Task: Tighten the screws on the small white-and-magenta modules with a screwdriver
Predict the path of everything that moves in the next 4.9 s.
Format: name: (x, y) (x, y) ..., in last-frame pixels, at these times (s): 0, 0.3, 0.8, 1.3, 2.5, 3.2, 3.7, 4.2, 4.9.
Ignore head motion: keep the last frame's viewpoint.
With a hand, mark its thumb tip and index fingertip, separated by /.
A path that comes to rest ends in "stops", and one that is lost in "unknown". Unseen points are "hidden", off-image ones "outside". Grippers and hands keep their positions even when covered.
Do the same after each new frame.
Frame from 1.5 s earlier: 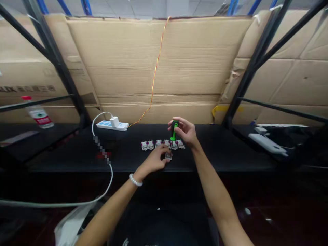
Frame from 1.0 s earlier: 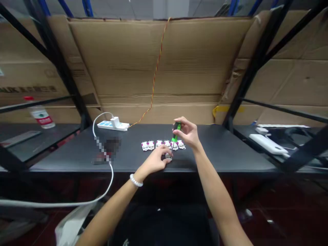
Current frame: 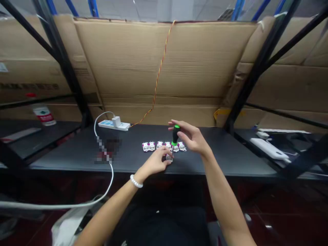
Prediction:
green and black screwdriver: (175, 135) (176, 135) (177, 136) (194, 139) (201, 142) (205, 141) (205, 142) (205, 142) (208, 141)
small white-and-magenta module: (169, 158) (169, 158) (169, 158) (157, 163) (143, 147) stops
small white-and-magenta module: (160, 145) (160, 145) (160, 145) (160, 145) (160, 145) (162, 144) (161, 154) (159, 160) hidden
left hand: (170, 162)/(173, 160) (170, 162)/(173, 160) (170, 162)/(173, 160) (155, 168)/(160, 165) (144, 151)/(148, 147) (160, 152)/(166, 146) (158, 156)/(163, 155) (157, 162)/(163, 160) (164, 152)/(165, 155)
right hand: (176, 134)/(170, 123) (174, 135)/(172, 123) (177, 134)/(173, 124) (196, 136)/(196, 126) (203, 138)/(203, 129) (207, 138)/(207, 128) stops

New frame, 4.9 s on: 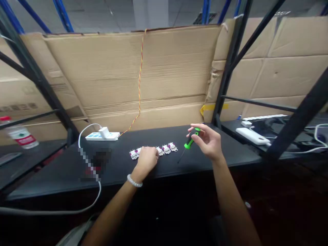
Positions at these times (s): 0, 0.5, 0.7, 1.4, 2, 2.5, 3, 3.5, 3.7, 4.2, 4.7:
green and black screwdriver: (191, 139) (192, 140) (192, 139) (168, 157) (166, 159) (163, 158) (164, 156) (166, 155) (167, 155) (171, 151) (174, 149)
left hand: (156, 157)/(157, 159) (154, 156)/(157, 159) (153, 155)/(156, 158) (153, 154)/(157, 157) (149, 156)/(154, 157) (145, 159)/(150, 160) (148, 165)/(150, 167) (147, 166)/(150, 169) stops
right hand: (192, 136)/(191, 127) (192, 136)/(191, 127) (192, 135)/(191, 127) (159, 157)/(158, 159) (156, 159)/(155, 163) (154, 159)/(153, 162) (156, 158)/(154, 160) (157, 157)/(156, 158) (158, 157)/(156, 158) (162, 151)/(158, 151) (165, 149)/(161, 149)

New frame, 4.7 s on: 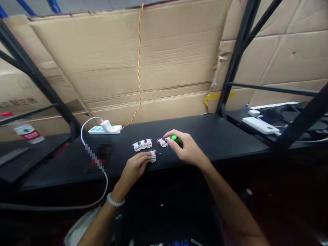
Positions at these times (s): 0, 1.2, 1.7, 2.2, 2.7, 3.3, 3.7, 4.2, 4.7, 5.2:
green and black screwdriver: (177, 141) (166, 136) (166, 137) (163, 138) (149, 137) (150, 137) (153, 136) (155, 134) (153, 137) (150, 136)
small white-and-magenta module: (153, 156) (158, 157) stops
left hand: (149, 159)/(153, 161) (156, 161)/(158, 163) (156, 161)/(158, 162) (156, 161)/(158, 163) (157, 161)/(158, 163) (158, 161)/(158, 163) stops
right hand: (168, 140)/(164, 140) (164, 136)/(168, 123) (164, 138)/(168, 123) (159, 141)/(161, 125) (147, 136)/(140, 125) (150, 137)/(142, 125) (154, 136)/(146, 123) (154, 135)/(148, 121) (151, 137)/(146, 124) (151, 136)/(142, 123)

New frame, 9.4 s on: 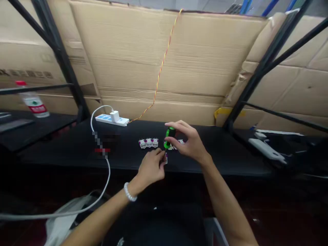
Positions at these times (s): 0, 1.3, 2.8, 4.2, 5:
green and black screwdriver: (169, 139) (209, 137) (215, 137) stops
left hand: (162, 162)/(165, 162) (166, 154)/(168, 159) (177, 169)/(178, 173) (172, 171)/(176, 175) (177, 171)/(182, 176)
right hand: (167, 139)/(163, 125) (212, 136)/(218, 124) (216, 136)/(223, 124) (211, 137)/(218, 125) (213, 137)/(219, 125)

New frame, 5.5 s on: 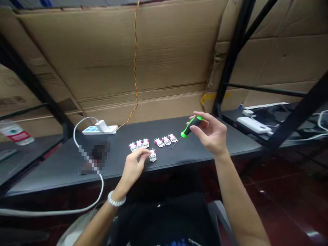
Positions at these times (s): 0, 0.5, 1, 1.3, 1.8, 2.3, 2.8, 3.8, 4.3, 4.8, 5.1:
green and black screwdriver: (190, 128) (189, 128) (188, 129) (188, 129) (186, 130) (175, 135) (168, 138) (147, 138) (148, 135) stops
left hand: (148, 153)/(151, 156) (149, 153)/(150, 156) (151, 155)/(154, 157) (151, 155)/(154, 158) (153, 156)/(155, 159) stops
right hand: (190, 128)/(193, 114) (189, 129)/(191, 115) (188, 130)/(190, 115) (187, 130)/(190, 116) (186, 131)/(188, 117) (175, 136)/(176, 121) (168, 139)/(169, 125) (144, 138)/(138, 127) (145, 134)/(140, 122) (146, 136)/(140, 124) (148, 133)/(140, 121)

